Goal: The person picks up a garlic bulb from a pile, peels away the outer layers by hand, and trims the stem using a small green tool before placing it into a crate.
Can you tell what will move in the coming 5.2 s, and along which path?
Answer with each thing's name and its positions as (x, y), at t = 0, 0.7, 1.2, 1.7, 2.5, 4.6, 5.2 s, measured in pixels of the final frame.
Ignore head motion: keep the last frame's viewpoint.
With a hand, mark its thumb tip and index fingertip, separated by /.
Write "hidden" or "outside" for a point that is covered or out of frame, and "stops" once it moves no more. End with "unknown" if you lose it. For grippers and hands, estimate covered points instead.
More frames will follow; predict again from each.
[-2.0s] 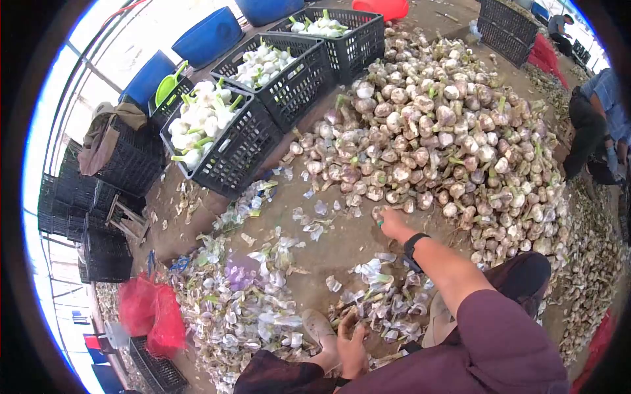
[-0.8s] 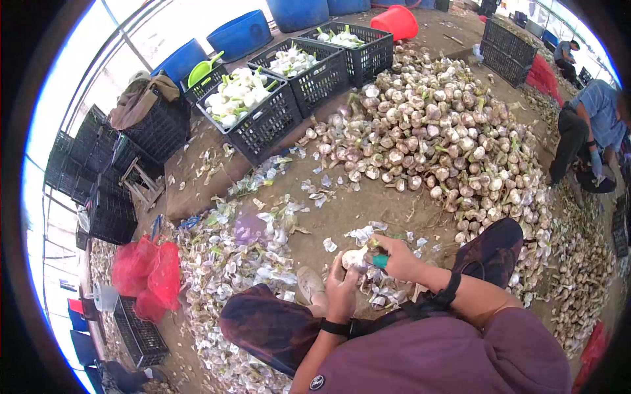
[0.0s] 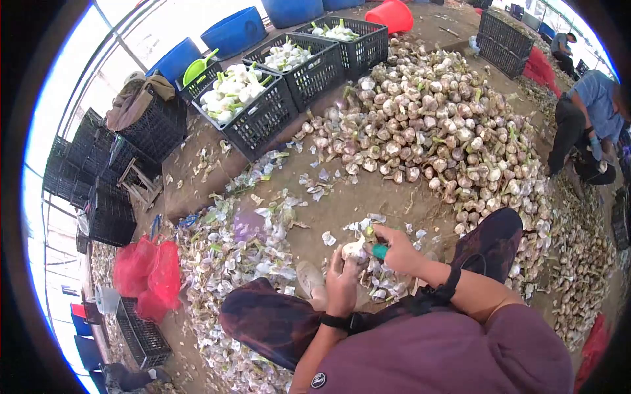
small green trimming tool: (379, 251) (378, 251) (377, 254) (393, 235) (365, 263) (376, 83) (376, 169)
garlic bulb: (354, 253) (355, 253) (354, 253) (351, 262) (344, 258) (340, 68) hidden
left hand: (352, 258)/(349, 245) (363, 260)/(349, 246) (362, 260)/(355, 248) (339, 269)/(352, 254) (333, 261)/(346, 252) (367, 250)/(355, 238) (363, 246)/(358, 239)
right hand: (365, 247)/(367, 239) (373, 246)/(370, 240) (374, 249)/(374, 241) (389, 230)/(383, 215) (365, 258)/(360, 250) (365, 96)/(359, 94) (392, 204)/(390, 194)

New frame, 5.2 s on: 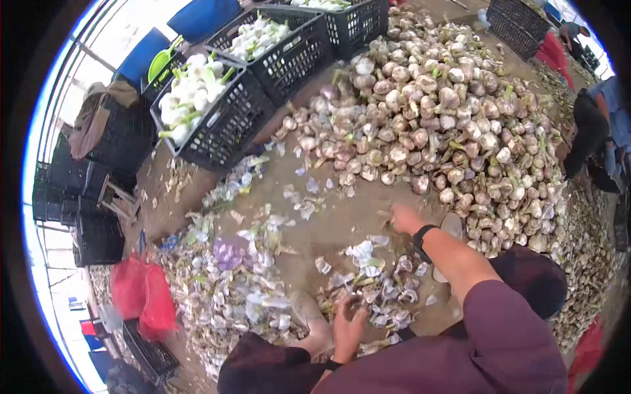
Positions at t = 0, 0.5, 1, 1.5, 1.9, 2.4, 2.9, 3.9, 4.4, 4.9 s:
small green trimming tool: (385, 245) (374, 320) (374, 339) (378, 338) (399, 313) (371, 347) (375, 330) (369, 362) (380, 349) (371, 362)
garlic bulb: hidden (351, 317) (350, 338) (349, 339) (355, 357) (342, 343) (353, 344) (349, 352) (351, 343) (351, 350)
left hand: (364, 309)/(357, 296) (357, 325)/(342, 308) (357, 348)/(343, 327) (342, 348)/(342, 324) (356, 367)/(351, 340) (351, 351)/(332, 337) (349, 356)/(343, 336) (344, 351)/(348, 333) (338, 347)/(347, 334) (340, 343)/(347, 333)
right hand: (396, 226)/(394, 212) (356, 319)/(359, 310) (360, 338)/(365, 322) (366, 338)/(366, 324) (389, 312)/(393, 301) (366, 346)/(361, 337) (385, 322)/(381, 316) (369, 357)/(367, 351) (373, 348)/(370, 339) (372, 356)/(368, 351)

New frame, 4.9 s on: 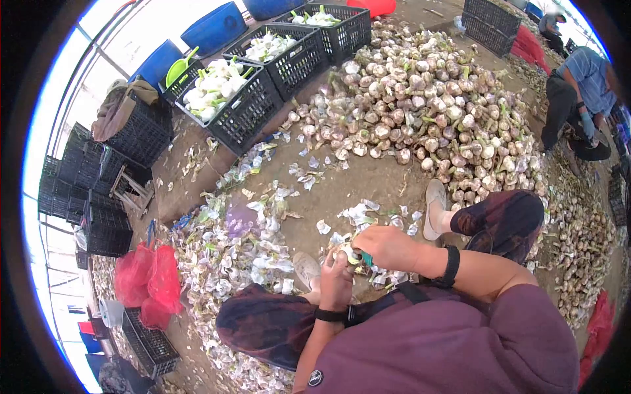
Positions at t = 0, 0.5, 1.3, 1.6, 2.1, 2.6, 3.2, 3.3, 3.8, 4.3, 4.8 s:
small green trimming tool: (366, 259) (377, 240) (382, 239) (372, 258) (383, 236) (379, 246) (362, 259) (362, 257) (374, 243) (352, 268) (347, 251)
garlic bulb: (348, 254) (348, 257) (353, 258) (355, 256) (350, 254) (352, 248) (348, 253) (349, 251) (339, 252) (330, 260) (318, 241)
left hand: (337, 252)/(344, 247) (335, 251)/(351, 250) (366, 267)/(354, 245) (366, 268)/(355, 241) (363, 263)/(349, 237) (360, 259)/(345, 235) (356, 260)/(342, 240) (356, 260)/(342, 241) (345, 264)/(333, 242) (321, 257)/(320, 246) (307, 256)/(304, 249)
right hand: (366, 252)/(362, 246) (374, 236)/(368, 228) (378, 237)/(374, 230) (368, 256)/(365, 247) (384, 234)/(377, 225) (375, 243)/(372, 235) (364, 254)/(361, 245) (365, 251)/(362, 243) (375, 242)/(364, 235) (346, 266)/(340, 253) (343, 248)/(340, 238)

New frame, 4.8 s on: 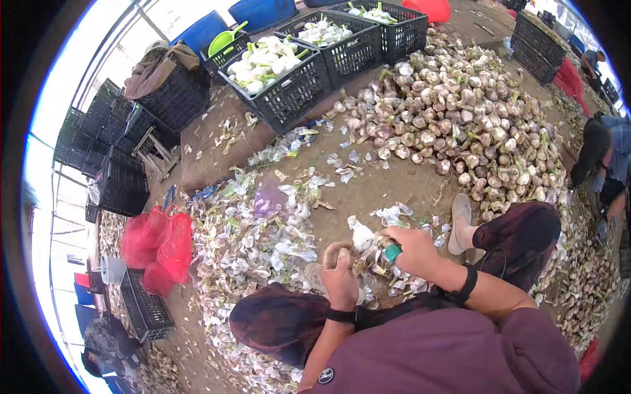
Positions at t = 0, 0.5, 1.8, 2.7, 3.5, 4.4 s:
small green trimming tool: (391, 252) (386, 267) (390, 265) (395, 259) (382, 57) hidden
garlic bulb: (363, 237) (361, 243) (355, 254) (370, 261) (352, 56) hidden
left hand: (348, 251)/(345, 243) (364, 256)/(360, 248) (354, 254)/(353, 249) (370, 255)/(368, 246) (373, 255)/(369, 247) (384, 248)/(382, 246)
right hand: (388, 248)/(386, 237) (383, 260)/(377, 247) (378, 257)/(376, 249) (383, 259)/(384, 250) (374, 69)/(373, 72) (451, 173)/(446, 161)

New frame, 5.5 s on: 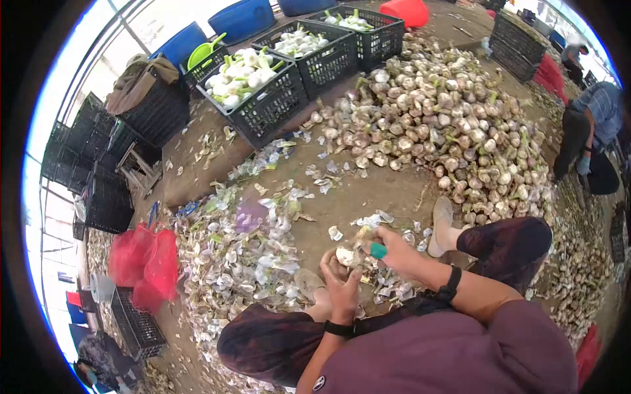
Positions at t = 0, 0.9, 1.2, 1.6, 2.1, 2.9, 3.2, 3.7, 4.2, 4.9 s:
small green trimming tool: (378, 251) (375, 258) (373, 261) (377, 262) (401, 213) (361, 275) (379, 243) (366, 280) (367, 273) (369, 269)
garlic bulb: (348, 255) (350, 263) (351, 264) (350, 266) (351, 277) (341, 273) (348, 277) (343, 275) (350, 277) (352, 273)
left hand: (360, 270)/(335, 250) (361, 276)/(337, 255) (357, 278)/(339, 256) (340, 270)/(352, 259) (344, 282)/(343, 261) (338, 277)/(335, 263) (342, 282)/(346, 266) (340, 279)/(342, 265) (352, 285)/(350, 265) (358, 280)/(348, 260)
right hand: (361, 249)/(362, 241) (359, 257)/(360, 251) (361, 259)/(364, 251) (366, 261)/(364, 253) (384, 215)/(383, 213) (362, 269)/(359, 263) (374, 242)/(373, 235) (366, 274)/(363, 266) (371, 261)/(368, 254) (364, 268)/(359, 260)

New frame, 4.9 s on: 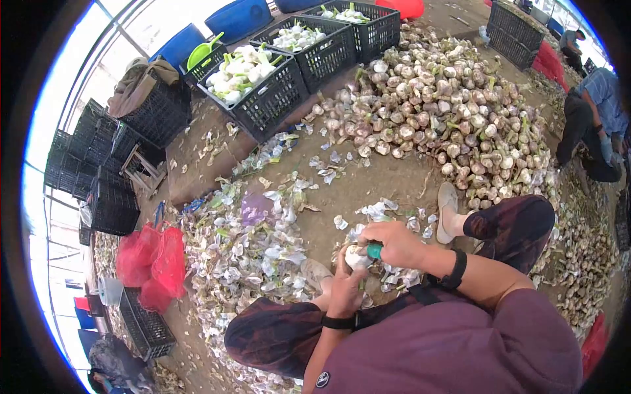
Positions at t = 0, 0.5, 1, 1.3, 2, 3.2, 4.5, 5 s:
small green trimming tool: (374, 251) (390, 234) (383, 238) (380, 246) (374, 258) (384, 141) (372, 254) (384, 219)
garlic bulb: hidden hidden hidden hidden hidden (379, 138) (345, 254) (353, 256)
left hand: (363, 264)/(353, 244) (363, 268)/(340, 240) (372, 267)/(341, 238) (358, 263)/(335, 236) (347, 252)/(337, 237) (363, 243)/(357, 233) (336, 254)/(347, 242) (349, 271)/(344, 245)
right hand: (369, 250)/(363, 243) (388, 235)/(379, 223) (372, 234)/(369, 229) (398, 236)/(390, 233) (372, 261)/(367, 263) (384, 141)/(379, 137) (360, 247)/(351, 232) (372, 208)/(371, 206)

